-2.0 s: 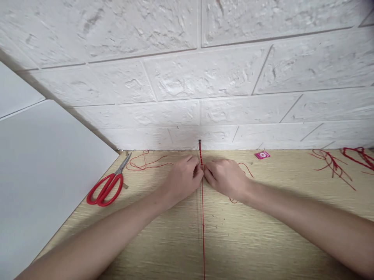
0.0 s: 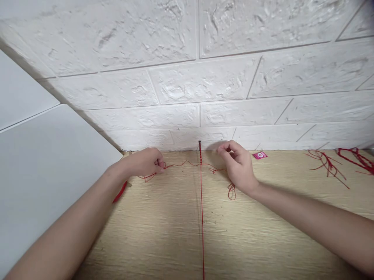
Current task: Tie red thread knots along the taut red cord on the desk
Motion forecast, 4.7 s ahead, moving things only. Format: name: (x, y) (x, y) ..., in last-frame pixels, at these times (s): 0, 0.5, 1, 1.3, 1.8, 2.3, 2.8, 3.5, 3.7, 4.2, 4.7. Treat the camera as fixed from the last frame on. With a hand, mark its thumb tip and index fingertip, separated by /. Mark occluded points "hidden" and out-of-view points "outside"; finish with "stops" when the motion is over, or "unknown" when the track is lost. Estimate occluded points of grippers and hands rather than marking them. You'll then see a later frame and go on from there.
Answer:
thin red knotting thread: (196, 164) (202, 173) (237, 203) (239, 205) (240, 207) (240, 207) (231, 195) (243, 215) stops
left hand: (162, 171)/(161, 172) (202, 179)/(195, 174) outside (235, 203)/(237, 210) (240, 171)/(245, 172) (246, 164)/(248, 163) (208, 146)/(207, 149) (203, 163)/(201, 158) stops
right hand: (221, 150)/(218, 154) (220, 148)/(217, 152) (219, 147)/(217, 151) (218, 147)/(214, 152) (219, 141)/(215, 152) (219, 144)/(215, 153) (209, 154)/(209, 157) (204, 182)/(206, 189) (204, 179)/(207, 185) (205, 178)/(207, 183) (204, 184)/(209, 189)

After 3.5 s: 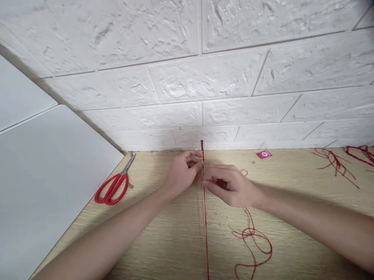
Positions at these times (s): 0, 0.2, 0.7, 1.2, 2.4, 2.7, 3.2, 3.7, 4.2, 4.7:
thin red knotting thread: (248, 218) (248, 218) (248, 217) (249, 218) (244, 215) (240, 212) (238, 209) (235, 208) (234, 206) (233, 205)
left hand: (206, 163)/(203, 158) (205, 164)/(202, 158) (205, 163)/(202, 158) (205, 163)/(203, 158) (197, 170)/(201, 174) (197, 171)/(201, 174) (200, 173)/(201, 175) (203, 172)/(204, 175) (180, 143)/(175, 146) (186, 144)/(187, 150)
right hand: (207, 184)/(209, 191) (207, 180)/(210, 186) (208, 179)/(210, 184) (208, 185)/(212, 191) (211, 176)/(214, 182) (216, 176)/(218, 180) (215, 176)/(218, 180) stops

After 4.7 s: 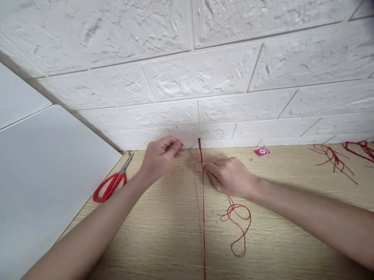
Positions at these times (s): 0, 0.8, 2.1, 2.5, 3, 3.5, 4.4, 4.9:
left hand: (183, 142)/(183, 149) (172, 133)/(175, 139) (189, 149)/(189, 156) (184, 149)/(184, 154) (182, 151)/(184, 157) (178, 148)/(181, 152) (198, 166)/(200, 161) (197, 167)/(197, 169)
right hand: (211, 172)/(213, 176) (209, 172)/(212, 175) (209, 168)/(204, 167) (210, 172)/(214, 176) (216, 182)/(226, 180) (213, 172)/(219, 173) (208, 167)/(210, 170) (205, 166)/(209, 171)

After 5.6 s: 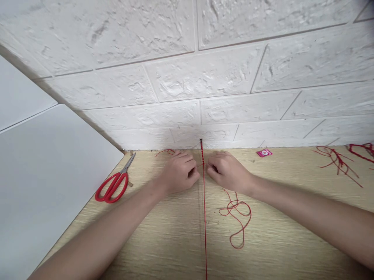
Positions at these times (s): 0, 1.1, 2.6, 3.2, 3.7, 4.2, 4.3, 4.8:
left hand: (194, 169)/(191, 174) (196, 165)/(192, 171) (192, 162)/(191, 166) (183, 154)/(182, 157) (173, 143)/(173, 145) (195, 162)/(196, 162) stops
right hand: (210, 166)/(216, 172) (211, 164)/(212, 167) (204, 163)/(204, 169) (205, 164)/(206, 169) (204, 163)/(208, 168) (200, 164)/(198, 161) (201, 161)/(201, 163) (202, 165)/(202, 167)

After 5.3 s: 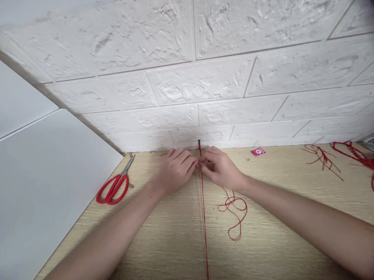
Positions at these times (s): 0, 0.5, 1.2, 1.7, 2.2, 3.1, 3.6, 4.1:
left hand: (195, 164)/(196, 164) (185, 154)/(184, 154) (191, 161)/(191, 161) (190, 161)/(191, 160) (183, 154)/(183, 154) (185, 155)/(184, 156) (191, 162)/(191, 161) (183, 155)/(184, 156)
right hand: (202, 164)/(204, 168) (206, 170)/(211, 173) (201, 165)/(208, 172) (197, 163)/(200, 159) (203, 162)/(206, 168) (202, 165)/(204, 167) (197, 165)/(198, 162) (204, 170)/(208, 174)

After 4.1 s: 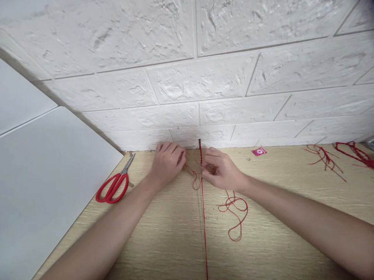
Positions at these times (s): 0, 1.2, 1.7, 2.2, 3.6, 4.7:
thin red knotting thread: (228, 200) (214, 188) (210, 174) (204, 173) (212, 170) (218, 179)
left hand: (184, 154)/(184, 155) (169, 145)/(169, 146) (131, 126)/(132, 128) unknown
right hand: (205, 169)/(208, 173) (212, 174)/(219, 177) (201, 156)/(207, 161) (209, 151)/(208, 156) (211, 155)/(213, 159) (230, 154)/(232, 156)

